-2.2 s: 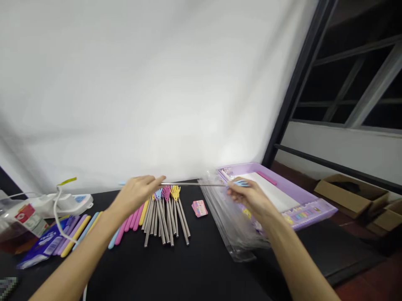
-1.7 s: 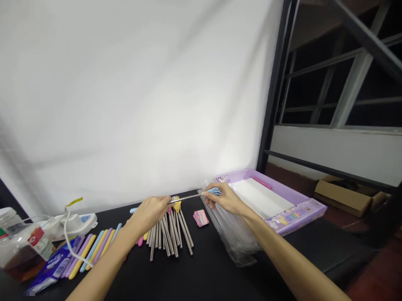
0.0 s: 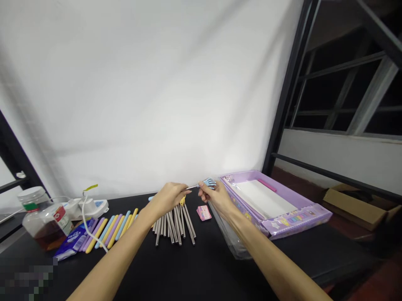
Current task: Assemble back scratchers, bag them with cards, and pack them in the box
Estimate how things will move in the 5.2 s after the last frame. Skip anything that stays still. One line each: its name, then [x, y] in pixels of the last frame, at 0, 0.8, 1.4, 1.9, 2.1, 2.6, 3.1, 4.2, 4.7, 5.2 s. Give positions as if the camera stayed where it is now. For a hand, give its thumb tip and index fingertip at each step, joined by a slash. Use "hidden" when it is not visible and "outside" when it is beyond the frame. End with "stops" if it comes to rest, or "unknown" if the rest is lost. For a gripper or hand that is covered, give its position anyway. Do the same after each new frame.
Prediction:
blue telescopic back scratcher: [184, 190] [188, 176] [184, 187] [187, 185] [183, 184] [183, 197] [176, 210] [188, 208] [192, 216] [190, 213]
clear plastic bag: hidden hidden hidden hidden hidden hidden [176, 192] [154, 202] [157, 204] [159, 203]
left hand: [190, 191]/[187, 197] [152, 183]/[151, 183] [186, 191]/[184, 205] [193, 186]/[191, 192] [190, 184]/[190, 189] [190, 198]/[186, 204] [176, 192]/[182, 201] [158, 191]/[153, 187] [159, 191]/[154, 187] [162, 192]/[153, 191]
right hand: [199, 182]/[203, 190] [248, 157]/[250, 168] [190, 181]/[192, 184] [193, 178]/[196, 185] [206, 171]/[203, 168] [230, 198]/[225, 194] [182, 202]/[176, 204] [190, 214]/[192, 209] [199, 220]/[195, 217] [195, 214]/[192, 212]

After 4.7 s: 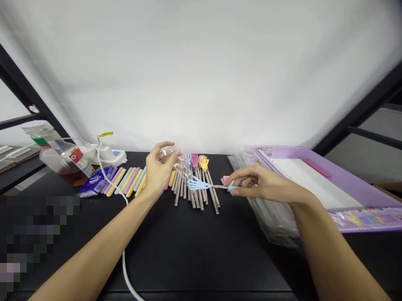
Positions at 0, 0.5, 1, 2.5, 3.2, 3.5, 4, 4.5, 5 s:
blue telescopic back scratcher: [221, 186] [218, 182] [218, 174] [198, 179] [193, 159] [188, 158] [196, 161] [208, 201] [214, 218]
clear plastic bag: [178, 165] [181, 164] [181, 162] hidden [192, 158] [187, 158] [194, 157] [211, 200] [221, 224]
right hand: [230, 192]/[223, 188] [225, 186]/[219, 182] [225, 179]/[221, 175] [221, 221]/[197, 177] [203, 194]/[225, 181] [214, 210]/[211, 190] [208, 182]/[213, 174] [225, 226]/[236, 212] [233, 190]/[225, 173]

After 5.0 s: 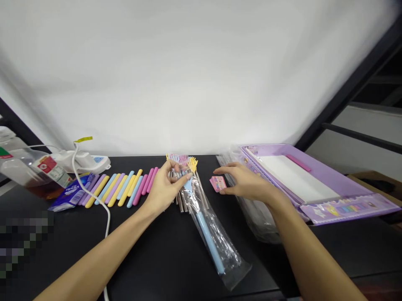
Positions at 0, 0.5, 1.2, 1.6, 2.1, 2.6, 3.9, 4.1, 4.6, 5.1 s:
blue telescopic back scratcher: [202, 222] [200, 230] [202, 244] [199, 245] [199, 245] [198, 247] [198, 245] [199, 244] [198, 243] [258, 174]
clear plastic bag: [209, 227] [206, 235] [205, 239] [202, 238] [202, 238] [202, 240] [202, 240] [203, 240] [202, 239] [261, 177]
small pink card: [219, 183] [219, 183] [192, 173] [191, 165] [196, 165] [195, 171] [198, 172] [198, 170] [197, 170] [221, 125]
left hand: [192, 174]/[179, 171] [196, 180]/[183, 152] [202, 186]/[190, 153] [202, 189]/[188, 150] [204, 191]/[188, 151] [205, 192]/[189, 151] [205, 187]/[184, 154] [206, 185]/[191, 162] [207, 185]/[202, 169] [238, 129]/[227, 126]
right hand: [222, 191]/[214, 174] [222, 190]/[213, 173] [201, 170]/[195, 164] [202, 159]/[192, 158] [200, 159]/[192, 158] [197, 165]/[197, 163] [204, 167]/[200, 166] [204, 166]/[203, 160] [207, 163]/[211, 151] [260, 167]/[258, 156]

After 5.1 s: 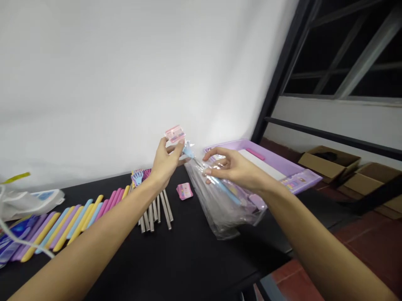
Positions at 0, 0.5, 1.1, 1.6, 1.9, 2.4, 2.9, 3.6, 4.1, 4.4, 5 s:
blue telescopic back scratcher: [212, 176] [237, 171] stops
clear plastic bag: [215, 178] [237, 171] stops
small pink card: [175, 135] [218, 146] [216, 150] stops
metal rod with yellow claw: hidden hidden hidden [164, 199] [164, 199] [163, 197] [157, 190] [153, 194] [155, 187] [166, 169] [176, 158]
yellow handle grip: [126, 193] [126, 193] [126, 193] [126, 193] [126, 193] [126, 193] [126, 193] [122, 197] [127, 185] [138, 194] [140, 194]
left hand: [183, 138]/[177, 136] [226, 164]/[227, 163] [215, 163]/[219, 163] [140, 189]/[148, 188] [138, 205]/[144, 204] [143, 207]/[148, 207] [112, 198]/[121, 196] [116, 208]/[119, 199] [125, 198]/[125, 180] [139, 203]/[144, 198] [138, 198]/[142, 199]
right hand: [204, 172]/[204, 161] [233, 167]/[232, 162] [229, 161]/[232, 163] [165, 182]/[162, 180] [164, 199]/[164, 196] [163, 199]/[162, 194] [147, 189]/[155, 177] [140, 192]/[151, 182] [146, 185]/[156, 168] [160, 163]/[164, 162] [171, 152]/[181, 155]

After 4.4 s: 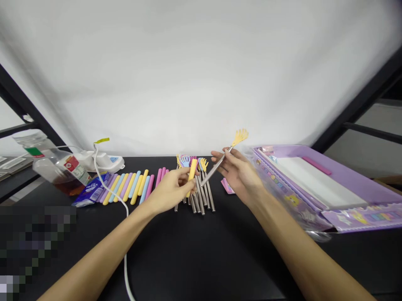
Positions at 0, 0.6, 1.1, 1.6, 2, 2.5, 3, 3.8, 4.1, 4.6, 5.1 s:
metal rod with yellow claw: [223, 158] [241, 148] [242, 152] [232, 159] [236, 159] [254, 158] [242, 163] [242, 167] [235, 167] [254, 154] [225, 161]
yellow handle grip: [192, 175] [193, 176] [192, 174] [192, 178] [197, 180] [235, 193] [234, 196] [234, 195] [230, 192] [217, 191] [192, 175]
left hand: [197, 183]/[199, 180] [196, 179]/[196, 180] [193, 177]/[198, 172] [198, 173]/[195, 190] [208, 182]/[207, 182] [211, 189]/[213, 190] [212, 187]/[215, 190] [212, 188]/[215, 188] [207, 183]/[211, 185] [211, 186]/[215, 182] [201, 179]/[202, 175]
right hand: [222, 151]/[225, 150] [244, 141]/[248, 146] [243, 143]/[239, 153] [220, 158]/[217, 166] [257, 128]/[248, 144] [250, 116]/[260, 152] [228, 132]/[243, 160] [230, 145]/[241, 167] [216, 164]/[219, 175] [246, 143]/[227, 164] [214, 161]/[216, 164]

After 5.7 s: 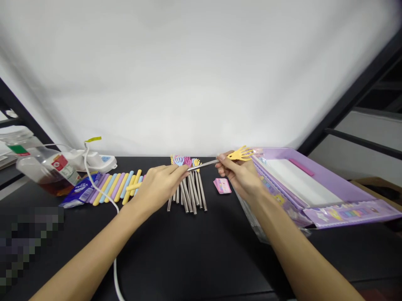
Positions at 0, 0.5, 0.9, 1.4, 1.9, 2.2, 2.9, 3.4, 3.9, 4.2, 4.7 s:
metal rod with yellow claw: [210, 163] [210, 162] [218, 161] [231, 157] [247, 162] [235, 164] [227, 166] [234, 157] [222, 158] [242, 159] [257, 159]
yellow handle grip: [139, 185] [128, 178] [116, 175] [139, 146] [168, 159] [171, 166] [173, 165] [150, 150] [120, 151] [148, 145] [168, 148]
left hand: [186, 173]/[186, 168] [187, 166]/[188, 164] [212, 166]/[210, 162] [218, 159]/[221, 157] [207, 161]/[204, 160] [224, 166]/[216, 165] [219, 169]/[210, 170] [195, 156]/[192, 153] [212, 161]/[210, 156] [210, 154]/[209, 157] [214, 158]/[209, 155]
right hand: [221, 155]/[224, 157] [243, 150]/[246, 152] [280, 149]/[276, 154] [339, 153]/[324, 164] [326, 151]/[308, 160] [274, 151]/[254, 158] [248, 160]/[251, 169] [293, 142]/[287, 157] [327, 150]/[307, 164] [363, 156]/[332, 171] [351, 149]/[319, 163]

